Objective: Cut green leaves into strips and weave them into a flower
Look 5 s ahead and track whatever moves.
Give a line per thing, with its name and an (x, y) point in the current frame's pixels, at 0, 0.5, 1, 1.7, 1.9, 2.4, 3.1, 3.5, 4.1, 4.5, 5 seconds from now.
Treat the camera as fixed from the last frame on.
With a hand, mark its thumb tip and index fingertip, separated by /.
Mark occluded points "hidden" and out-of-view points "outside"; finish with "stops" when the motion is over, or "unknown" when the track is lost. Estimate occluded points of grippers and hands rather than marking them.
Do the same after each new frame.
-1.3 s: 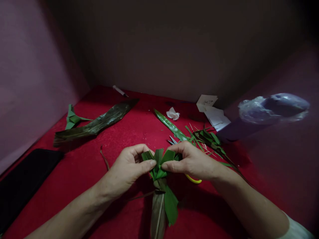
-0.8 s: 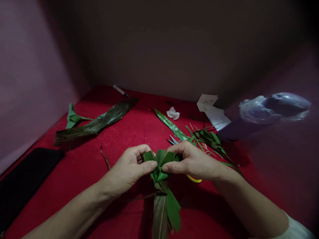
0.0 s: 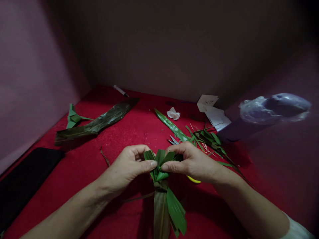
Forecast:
woven green leaf flower: (160, 181) (160, 181) (159, 179) (158, 170) (158, 173) (157, 171) (154, 168) (156, 168) (154, 165) (160, 161) (158, 157)
left hand: (160, 163)/(155, 163) (160, 164)/(157, 164) (158, 159)/(154, 159) (153, 156)/(154, 153) (154, 159)/(153, 156) (154, 157)/(154, 156) (151, 152)/(153, 150) (152, 153)/(153, 151) (150, 150)/(154, 144) (140, 169)/(146, 160) (138, 165)/(155, 162)
right hand: (162, 170)/(163, 170) (161, 169)/(161, 169) (164, 169)/(164, 159) (162, 159)/(164, 156) (161, 160)/(164, 157) (164, 158)/(165, 153) (170, 159)/(172, 159) (169, 157)/(173, 152) (169, 157)/(169, 151) (189, 166)/(179, 164) (186, 162)/(175, 161)

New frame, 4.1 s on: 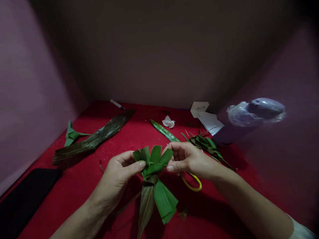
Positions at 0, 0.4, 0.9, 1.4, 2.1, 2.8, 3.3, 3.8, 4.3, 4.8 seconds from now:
woven green leaf flower: (151, 177) (154, 173) (153, 169) (148, 185) (151, 184) (151, 184) (153, 187) (150, 186) (149, 185) (148, 185)
left hand: (147, 163)/(150, 156) (137, 183)/(141, 173) (136, 179)/(149, 174) (149, 166)/(145, 166) (150, 163)/(150, 168) (148, 162)/(148, 168) (151, 164)/(149, 170) (150, 162)/(148, 168) (149, 161)/(148, 167) (149, 160)/(148, 166)
right hand: (165, 168)/(165, 161) (183, 175)/(172, 174) (180, 171)/(169, 172) (157, 173)/(158, 158) (155, 170)/(161, 170) (153, 168)/(159, 169) (154, 169)/(160, 172) (154, 168)/(155, 170) (153, 170)/(157, 171) (152, 171)/(153, 171)

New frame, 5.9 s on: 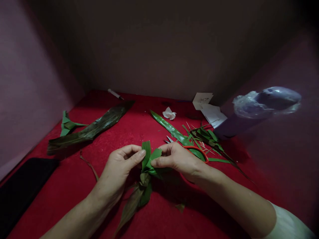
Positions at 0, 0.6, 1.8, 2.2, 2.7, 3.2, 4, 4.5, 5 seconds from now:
woven green leaf flower: (146, 177) (146, 177) (146, 175) (146, 178) (148, 178) (149, 184) (147, 183) (145, 177) (146, 176)
left hand: (147, 151)/(147, 155) (147, 151)/(147, 155) (151, 158)/(150, 157) (152, 157)/(149, 160) (152, 160)/(149, 162) (150, 165)/(149, 168) (151, 164)/(151, 164) (148, 159)/(143, 153) (148, 157)/(143, 150)
right hand: (150, 164)/(152, 165) (151, 164)/(153, 164) (150, 160)/(155, 162) (152, 163)/(156, 166) (154, 162)/(158, 163) (153, 166)/(156, 166) (155, 169)/(155, 165) (153, 165)/(156, 162) (152, 164)/(157, 161)

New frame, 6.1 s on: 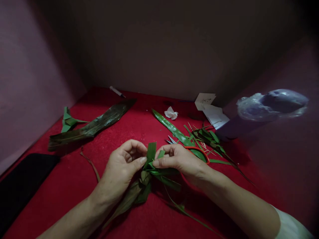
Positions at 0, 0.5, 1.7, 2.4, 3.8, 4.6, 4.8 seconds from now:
woven green leaf flower: (146, 176) (147, 175) (150, 174) (152, 178) (154, 184) stops
left hand: (150, 158)/(146, 153) (151, 158)/(149, 154) (150, 156)/(146, 149) (150, 162)/(147, 151) (153, 167)/(149, 153) (152, 169)/(148, 155) (153, 170)/(149, 155)
right hand: (153, 165)/(158, 163) (152, 162)/(159, 159) (157, 163)/(160, 164) (157, 168)/(162, 166) (158, 173)/(163, 171) (157, 174)/(163, 174) (157, 176)/(162, 175)

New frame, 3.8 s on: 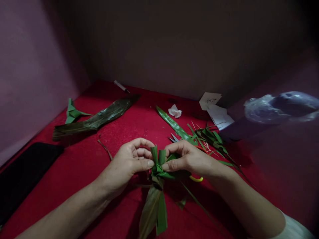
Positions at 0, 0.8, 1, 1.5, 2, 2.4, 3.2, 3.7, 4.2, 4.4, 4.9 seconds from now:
woven green leaf flower: (157, 179) (156, 181) (156, 181) (155, 177) (153, 173) (154, 169) (142, 151) (143, 151) (152, 165) (153, 166) (152, 168)
left hand: (156, 162)/(153, 149) (155, 164)/(152, 150) (156, 165)/(153, 150) (155, 161)/(151, 148) (156, 155)/(152, 146) (155, 153)/(154, 154) (141, 138)/(139, 137) (143, 139)/(142, 138) (154, 150)/(153, 152) (154, 153)/(153, 153) (156, 155)/(154, 157)
right hand: (162, 168)/(166, 167) (161, 170)/(166, 170) (161, 171)/(165, 171) (159, 168)/(164, 164) (159, 164)/(164, 151) (159, 156)/(165, 147) (161, 154)/(169, 158) (166, 154)/(170, 151) (162, 156)/(162, 154) (162, 155)/(164, 156) (160, 156)/(160, 158)

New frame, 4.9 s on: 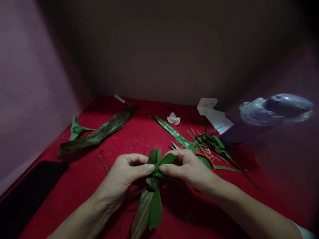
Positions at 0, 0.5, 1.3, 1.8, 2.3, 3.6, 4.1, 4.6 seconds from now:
woven green leaf flower: (153, 181) (156, 180) (156, 186) (157, 188) (157, 189) (161, 192) (157, 183) (161, 185)
left hand: (156, 167)/(155, 169) (154, 163)/(153, 166) (155, 166)/(155, 172) (156, 169)/(156, 175) (157, 169)/(155, 177) (160, 171)/(159, 174) (155, 163)/(153, 164) (156, 166)/(157, 165)
right hand: (159, 168)/(160, 170) (162, 167)/(163, 167) (163, 175)/(162, 173) (165, 177)/(164, 177) (165, 179)/(162, 178) (170, 180)/(170, 180) (163, 170)/(166, 167) (165, 171)/(168, 168)

